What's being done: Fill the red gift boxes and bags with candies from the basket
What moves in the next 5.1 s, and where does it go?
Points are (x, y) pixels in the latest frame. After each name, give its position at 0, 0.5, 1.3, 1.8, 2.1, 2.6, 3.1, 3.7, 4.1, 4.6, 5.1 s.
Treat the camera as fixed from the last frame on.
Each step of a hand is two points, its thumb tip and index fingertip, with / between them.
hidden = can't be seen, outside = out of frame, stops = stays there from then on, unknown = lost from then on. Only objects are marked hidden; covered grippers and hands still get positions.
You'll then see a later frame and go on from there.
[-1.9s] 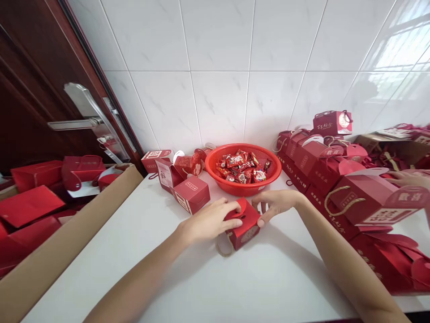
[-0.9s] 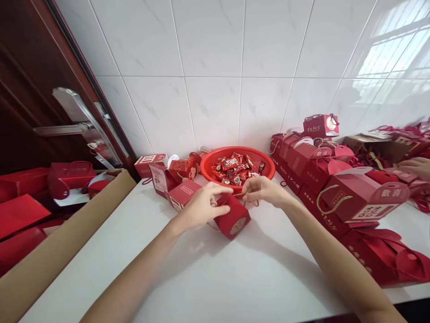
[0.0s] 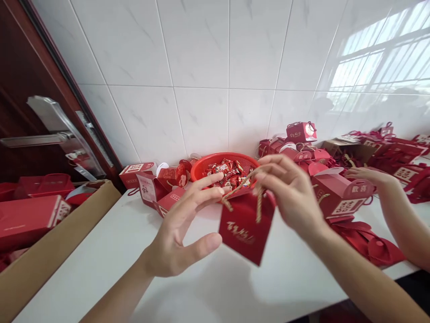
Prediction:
small red gift box with gold rope handles: (246, 224) (376, 138) hidden hidden hidden hidden hidden hidden hidden hidden hidden
small red gift box with folding flaps: (171, 203) (171, 203) (171, 203) (171, 203) (171, 203) (179, 207) (199, 237) (204, 221) (215, 228) (214, 230) (221, 227)
left hand: (221, 233)/(225, 194) (227, 215)/(231, 214) (227, 214)/(230, 218) (227, 217)/(231, 220) (217, 205)/(221, 204) (176, 195)/(172, 198) (201, 222)/(197, 207) (205, 216)/(207, 216) (217, 217)/(201, 235) (213, 252)/(220, 207) (226, 240)/(234, 213)
right hand: (256, 173)/(261, 165) (402, 97)/(394, 88) unknown

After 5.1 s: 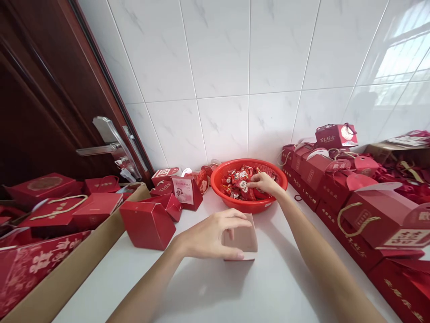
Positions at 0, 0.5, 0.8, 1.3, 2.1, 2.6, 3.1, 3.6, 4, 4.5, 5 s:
handful of red wrapped candies with an orange-red packet: hidden (258, 167) (260, 171) (259, 176) (261, 173) (249, 173) (247, 169) (263, 165) (265, 165) (263, 166) (262, 167)
left hand: (245, 258)/(253, 227) (237, 187)/(240, 184) (244, 205)/(247, 199) (246, 199)/(242, 195) (245, 176)/(242, 180) (249, 183)/(252, 173) (248, 174)/(248, 172) (240, 185)/(245, 181) (236, 188)/(238, 185) (236, 190)/(238, 185) (235, 179)/(240, 172)
right hand: (245, 186)/(255, 186) (256, 167)/(263, 171) (256, 169)/(263, 169) (260, 169)/(263, 171) (261, 166)/(262, 168) (251, 171)/(249, 170) (248, 178)/(251, 174) (263, 168)/(267, 169) (263, 169)/(267, 168) (262, 170)/(265, 169) (261, 169)/(263, 169)

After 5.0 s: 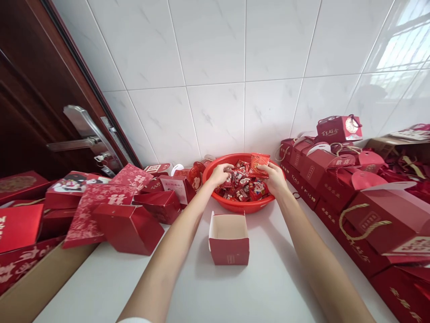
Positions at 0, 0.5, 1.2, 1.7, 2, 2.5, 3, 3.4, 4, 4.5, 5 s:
left hand: (230, 176)/(235, 169) (245, 161)/(243, 153) (241, 193)/(238, 193) (242, 166)/(239, 172) (244, 168)/(243, 174) (240, 187)/(242, 185) (246, 198)/(247, 194) (242, 179)/(242, 184) (242, 188)/(255, 183) (241, 184)/(247, 181) (239, 166)/(238, 165)
right hand: (257, 167)/(259, 166) (249, 166)/(250, 165) (253, 164)/(257, 163) (251, 166)/(255, 165) (249, 168)/(251, 165) (252, 165)/(256, 165) (253, 165)/(257, 166) stops

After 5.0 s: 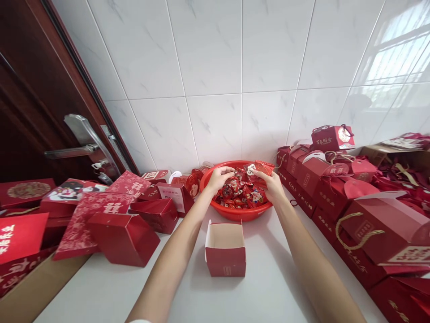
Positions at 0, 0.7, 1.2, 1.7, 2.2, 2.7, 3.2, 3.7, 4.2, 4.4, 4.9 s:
small red gift box with folding flaps: (226, 250) (226, 250) (228, 253) (228, 254) (229, 255) (229, 254) (229, 256) (230, 256) (230, 255) (230, 251) (235, 255)
handful of red wrapped candies with an orange-red packet: (260, 170) (253, 172) (245, 189) (230, 205) (230, 208) (228, 252) (221, 256) (219, 251) (219, 251) (219, 251) hidden
left hand: (237, 174)/(236, 173) (223, 199)/(225, 189) (221, 235)/(219, 240) (218, 267)/(229, 220) (219, 270)/(230, 223) (218, 270)/(229, 220) (217, 270)/(230, 218) (219, 270)/(230, 220) (220, 256)/(228, 220) (214, 244)/(224, 229) (223, 259)/(225, 242)
right hand: (252, 172)/(256, 172) (240, 184)/(243, 171) (235, 206)/(232, 188) (222, 224)/(224, 214) (222, 206)/(226, 208) (231, 217)/(228, 222) (233, 247)/(239, 261) (234, 236)/(235, 248) (242, 239)/(246, 237) (251, 236)/(251, 234) (251, 236)/(250, 237)

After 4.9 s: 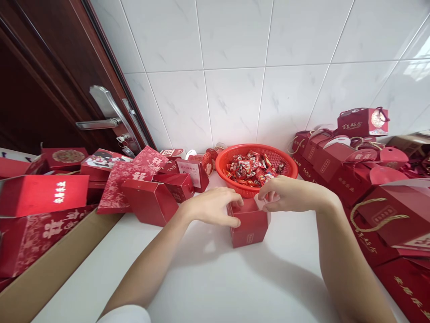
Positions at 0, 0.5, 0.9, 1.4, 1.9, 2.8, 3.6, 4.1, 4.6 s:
small red gift box with folding flaps: (249, 223) (249, 224) (249, 225) (251, 225) (250, 225) (283, 241) hidden hidden hidden
left hand: (239, 224)/(241, 212) (249, 222)/(245, 206) (243, 218)/(256, 196) (249, 212)/(255, 200) (253, 219)/(254, 200) (281, 243)/(272, 230) (258, 260)/(259, 257) (254, 264)/(253, 253) (149, 177)/(146, 184)
right hand: (266, 208)/(265, 209) (262, 213)/(254, 209) (262, 213)/(250, 209) (264, 212)/(252, 209) (252, 224)/(257, 210) (280, 254)/(274, 228) (418, 167)/(416, 158) unknown

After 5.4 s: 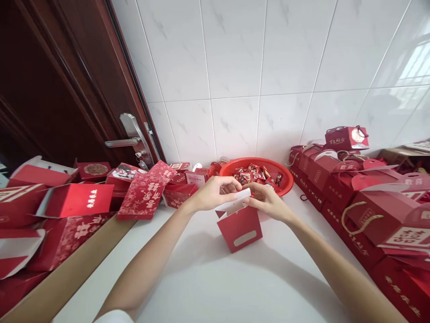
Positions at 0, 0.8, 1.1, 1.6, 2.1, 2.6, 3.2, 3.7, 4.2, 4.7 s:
red candy packet with blue and white print: hidden hidden hidden (261, 171) (261, 166) (276, 161) (276, 160) (275, 160) (273, 161) (272, 162)
left hand: (243, 196)/(241, 192) (243, 176)/(251, 187) (253, 186)/(250, 185) (257, 169)/(255, 174) (255, 162)/(256, 170) (253, 201)/(260, 197) (253, 195)/(252, 187) (257, 178)/(256, 174) (250, 166)/(249, 165) (249, 164)/(248, 165)
right hand: (243, 199)/(241, 194) (263, 196)/(258, 181) (254, 182)/(259, 173) (257, 171)/(257, 162) (264, 165)/(264, 160) (274, 161)/(276, 161) (273, 161)/(276, 161) (273, 161)/(276, 161) (271, 162)/(273, 163) (270, 163)/(273, 163)

